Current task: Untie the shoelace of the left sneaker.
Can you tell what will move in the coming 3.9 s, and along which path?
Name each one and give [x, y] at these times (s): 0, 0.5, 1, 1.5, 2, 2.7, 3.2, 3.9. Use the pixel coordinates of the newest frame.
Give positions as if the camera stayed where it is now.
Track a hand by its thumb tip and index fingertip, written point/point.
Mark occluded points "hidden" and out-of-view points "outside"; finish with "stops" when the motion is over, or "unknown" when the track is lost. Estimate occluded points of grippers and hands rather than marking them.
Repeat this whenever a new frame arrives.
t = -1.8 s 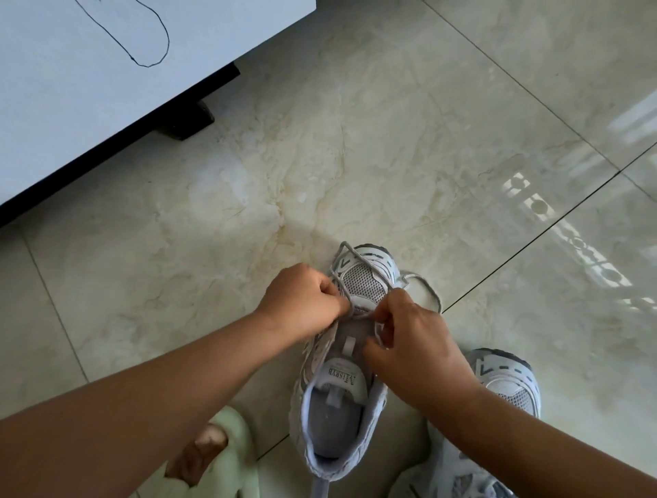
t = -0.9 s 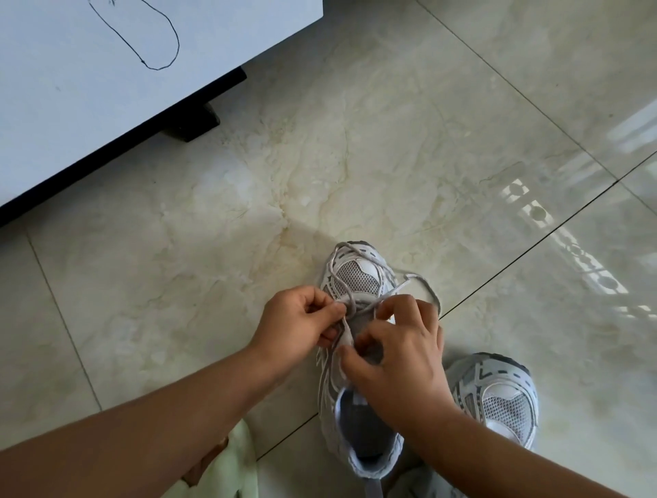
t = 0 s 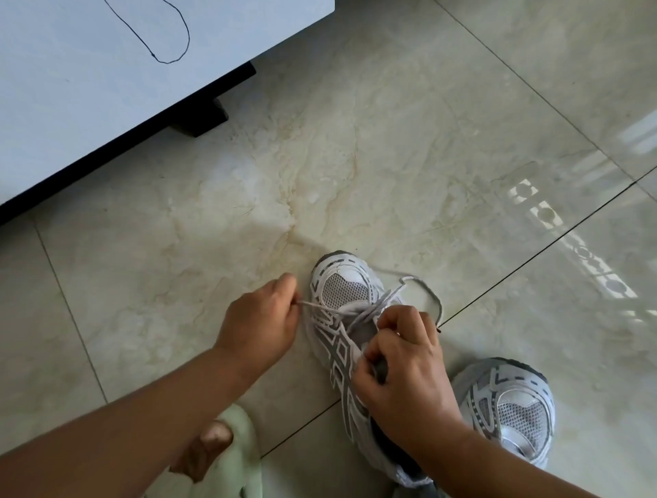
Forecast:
white and gray mesh sneaker: [351, 349] [364, 348] [367, 347] [369, 347] [366, 348] [370, 347] [370, 345] [372, 367]
gray shoelace: [361, 312] [372, 308] [366, 307] [380, 305] [361, 307] [366, 310] [371, 310] [378, 321]
left hand: [298, 298]/[291, 298] [350, 325]/[355, 321] [298, 306]/[300, 310] [355, 320]/[348, 323] [309, 301]/[304, 304] [328, 307]/[324, 305] [362, 322]/[360, 316] [375, 323]/[355, 280]
right hand: [362, 355]/[376, 365] [369, 346]/[381, 361] [375, 349]/[387, 361] [372, 348]/[384, 361] [375, 350]/[388, 361] [381, 346]/[394, 361] [374, 347]/[386, 359] [390, 321]/[396, 327]

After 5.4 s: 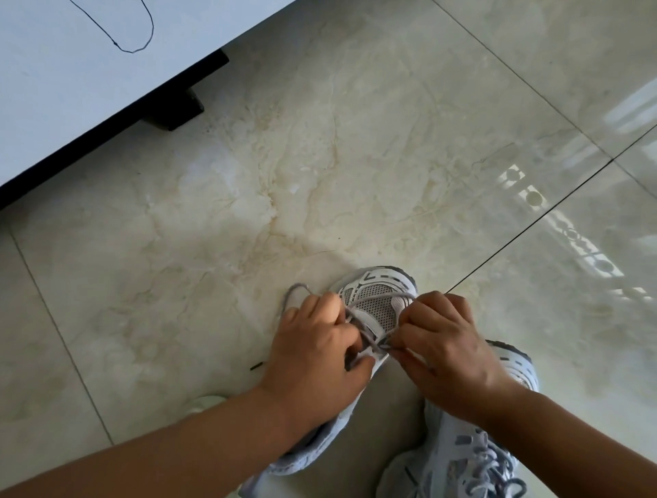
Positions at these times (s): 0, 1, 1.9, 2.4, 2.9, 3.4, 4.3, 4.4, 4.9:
white and gray mesh sneaker: [357, 357] [339, 359] [345, 347] [341, 336] [343, 331] [338, 331] [335, 336] [337, 333] [341, 315]
gray shoelace: [374, 337] [378, 332] [369, 327] [371, 327] [370, 305] [361, 302] [358, 302] [359, 299] [371, 283]
left hand: [373, 356]/[349, 358] [357, 343]/[337, 353] [357, 346]/[337, 354] [345, 334]/[325, 343] [351, 341]/[331, 347] [353, 336]/[337, 343] [353, 337]/[334, 345] [355, 334]/[335, 344] [367, 305]/[348, 319]
right hand: [393, 342]/[399, 346] [420, 329]/[426, 340] [377, 326]/[380, 330] [392, 361]/[413, 364] [369, 335]/[385, 345] [357, 309]/[360, 314] [350, 322]/[359, 327] [353, 315]/[362, 327] [374, 301]/[382, 310]

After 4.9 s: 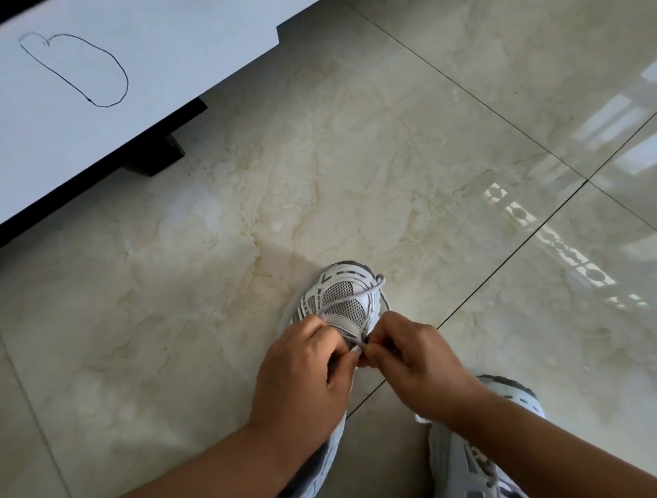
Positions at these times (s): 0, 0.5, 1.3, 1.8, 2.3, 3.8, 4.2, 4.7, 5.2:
white and gray mesh sneaker: [331, 361] [331, 353] [307, 375] [313, 378] [320, 381] stops
gray shoelace: [360, 323] [354, 310] [324, 288] [328, 326] [338, 328] [368, 259] [363, 254] stops
left hand: [357, 350]/[338, 366] [346, 349]/[338, 358] [294, 300]/[289, 309] [309, 324]/[320, 315] [312, 322]/[322, 311] [312, 332]/[333, 309] [313, 324]/[324, 321] [317, 319]/[309, 316] [322, 316]/[325, 312]
right hand: [365, 342]/[373, 352] [350, 328]/[359, 339] [351, 372]/[352, 366] [352, 383]/[359, 379] [355, 391]/[359, 384] [362, 379]/[355, 372] [358, 378]/[354, 370] stops

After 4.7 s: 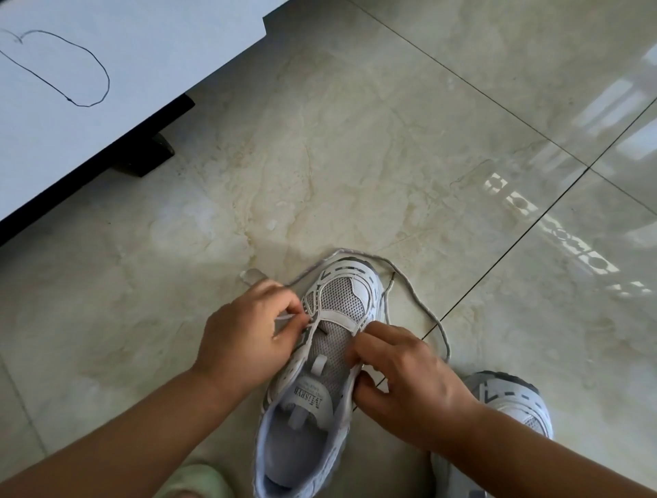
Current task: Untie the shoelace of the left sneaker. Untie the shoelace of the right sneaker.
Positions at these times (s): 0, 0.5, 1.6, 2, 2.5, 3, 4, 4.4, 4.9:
white and gray mesh sneaker: [491, 449] [491, 449] [491, 449] outside [498, 389] [488, 370] [456, 327] [449, 314] [452, 314]
gray shoelace: [351, 253] [351, 253] [323, 220] stops
gray shoelace: hidden hidden outside outside [461, 367] [446, 344] [455, 315] [452, 301] [459, 299]
left hand: [312, 319]/[303, 316] [318, 315]/[320, 311] [421, 440]/[401, 414] outside [436, 374]/[464, 333] [446, 357]/[440, 328] [414, 302]/[423, 295] [417, 291]/[421, 284] [438, 296]/[430, 284]
right hand: [357, 375]/[353, 370] [353, 375]/[351, 370] [476, 378]/[465, 374] [521, 382]/[508, 377] [513, 358]/[497, 350] [452, 358]/[445, 345] [499, 356]/[510, 366] [567, 330]/[571, 344] [502, 333]/[529, 342]

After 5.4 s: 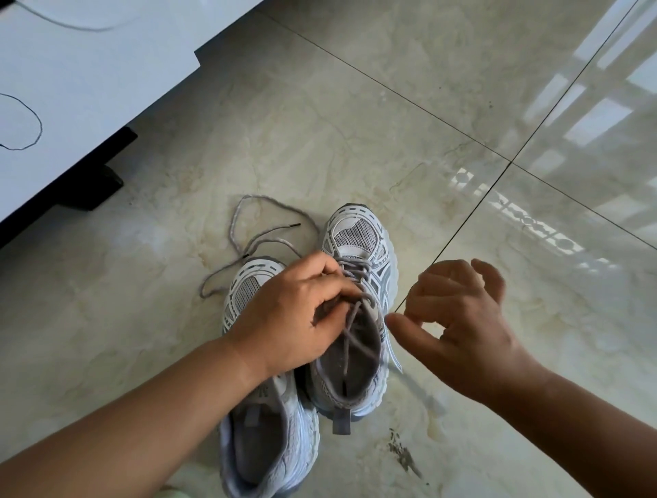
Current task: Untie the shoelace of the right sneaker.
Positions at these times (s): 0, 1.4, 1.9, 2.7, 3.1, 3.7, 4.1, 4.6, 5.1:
left hand: [354, 297]/[359, 291] [342, 312]/[343, 297] [346, 312]/[344, 296] [331, 317]/[338, 297] [328, 321]/[336, 297] [327, 320]/[336, 298] [329, 320]/[334, 299] [327, 290]/[320, 301] [344, 308]/[330, 320]
right hand: [390, 312]/[416, 335] [367, 303]/[371, 304] [370, 296]/[373, 297] [371, 303]/[387, 314] [384, 314]/[376, 306] [377, 317]/[366, 309] [416, 324]/[417, 322] [375, 327]/[390, 329] [373, 326]/[386, 328]

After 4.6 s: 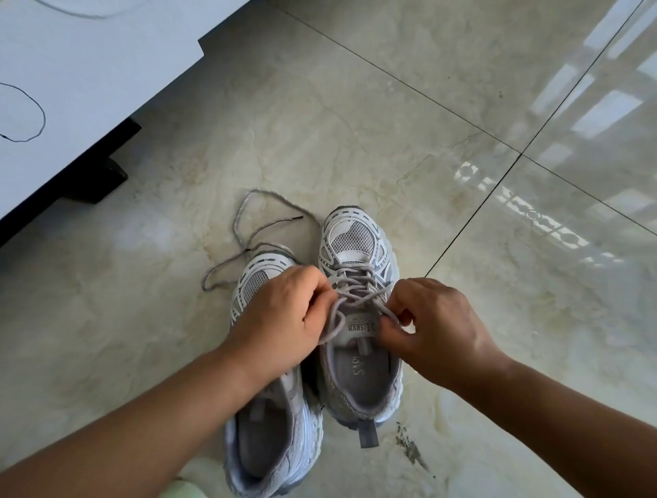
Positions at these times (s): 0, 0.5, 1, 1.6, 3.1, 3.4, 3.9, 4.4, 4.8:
white and gray mesh sneaker: [358, 316] [360, 318] [363, 320] [364, 319] [364, 334] [365, 336] stops
gray shoelace: [355, 293] [353, 297] [354, 291] [354, 286] [358, 308] [367, 308] [374, 309] [386, 312] [374, 312]
left hand: [335, 284]/[328, 295] [353, 302]/[338, 314] [329, 305]/[335, 299] [322, 315]/[349, 293] [347, 332]/[348, 315] [348, 330]/[347, 316] [352, 331]/[352, 319] [348, 331]/[349, 318] [351, 332]/[347, 319]
right hand: [384, 322]/[399, 323] [382, 320]/[394, 323] [388, 323]/[400, 326] [389, 324]/[401, 326] [371, 306]/[382, 312] [382, 299]/[396, 306] [401, 296]/[416, 306] [420, 298]/[434, 304] [386, 319]/[390, 319]

